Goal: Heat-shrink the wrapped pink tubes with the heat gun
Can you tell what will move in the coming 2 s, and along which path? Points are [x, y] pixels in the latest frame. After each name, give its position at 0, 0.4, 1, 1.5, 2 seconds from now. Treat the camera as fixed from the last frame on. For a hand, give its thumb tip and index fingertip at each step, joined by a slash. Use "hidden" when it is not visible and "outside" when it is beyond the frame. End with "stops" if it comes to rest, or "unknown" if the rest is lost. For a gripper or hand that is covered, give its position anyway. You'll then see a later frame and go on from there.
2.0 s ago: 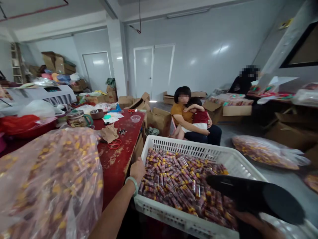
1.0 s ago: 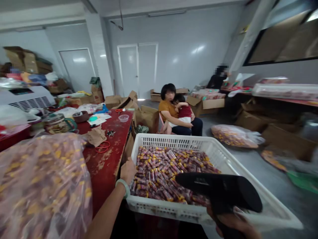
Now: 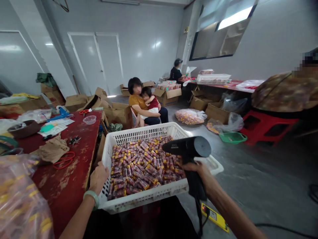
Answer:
black heat gun: [188, 150] [151, 143] [153, 138] [162, 135] [166, 135]
white plastic basket: [152, 166] [154, 162] [157, 161] [158, 157] [158, 157]
pile of wrapped pink tubes with yellow caps: [144, 166] [144, 166] [144, 166] [153, 165] [149, 171]
left hand: [105, 167]/[102, 167] [107, 166]/[103, 163] [109, 164]/[105, 161] [148, 185]/[150, 171] [130, 162]/[129, 155]
right hand: [182, 165]/[183, 165] [154, 155]/[156, 154] [153, 151]/[153, 150] [159, 145]/[160, 146] [163, 143]/[163, 145]

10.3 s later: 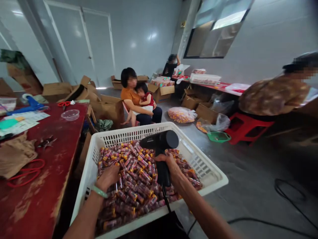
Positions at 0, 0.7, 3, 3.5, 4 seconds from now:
black heat gun: [160, 143] [156, 142] [157, 159] [129, 154] [164, 168]
pile of wrapped pink tubes with yellow caps: [139, 181] [134, 182] [126, 186] stops
right hand: [157, 158]/[158, 157] [152, 155]/[154, 157] [156, 176]/[158, 178] [133, 172]/[136, 170] [167, 194]/[169, 190]

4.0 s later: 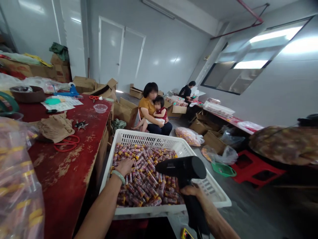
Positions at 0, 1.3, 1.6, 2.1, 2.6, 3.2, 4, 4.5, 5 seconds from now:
black heat gun: [182, 170] [207, 161] [183, 155] [152, 144] [207, 177] [227, 193] [202, 169] [160, 149] [195, 175]
white plastic basket: [158, 175] [160, 177] [163, 175] [167, 175] [165, 175] [165, 178] [164, 176] stops
pile of wrapped pink tubes with yellow caps: [147, 177] [155, 176] stops
left hand: [131, 168]/[131, 166] [116, 167]/[116, 159] [115, 165]/[116, 158] [114, 160]/[113, 147] [111, 160]/[111, 148] [110, 160]/[111, 149] [111, 161]/[110, 149] [113, 159]/[110, 149] [115, 157]/[110, 156]
right hand: [183, 189]/[184, 188] [200, 172]/[202, 174] [180, 167]/[183, 168] [149, 160]/[149, 159] [203, 195]/[205, 199] [222, 211]/[220, 212] [197, 183]/[197, 185] [159, 166]/[160, 167] [194, 193]/[196, 196]

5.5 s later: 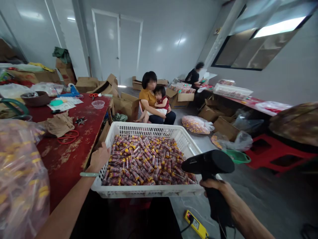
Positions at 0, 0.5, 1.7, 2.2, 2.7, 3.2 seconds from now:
black heat gun: [209, 166] [196, 158] [159, 133] [162, 162] [213, 173] [206, 171]
white plastic basket: [154, 161] [150, 161] [151, 161] [148, 161] [145, 161] [145, 162]
left hand: [109, 147]/[104, 148] [108, 148]/[104, 147] [107, 150]/[105, 147] [108, 147]/[105, 148] [110, 152]/[104, 148] [108, 154]/[103, 148]
right hand: [202, 184]/[204, 187] [191, 172]/[194, 176] [154, 141]/[155, 143] [169, 175]/[168, 176] [204, 192]/[205, 191] [208, 187]/[198, 180]

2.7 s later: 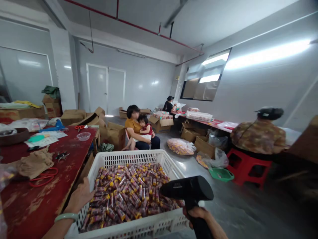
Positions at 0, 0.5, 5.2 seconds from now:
black heat gun: [188, 191] [183, 190] [177, 191]
right hand: [185, 213]/[186, 212] [186, 206]/[178, 202] [178, 202]/[175, 201]

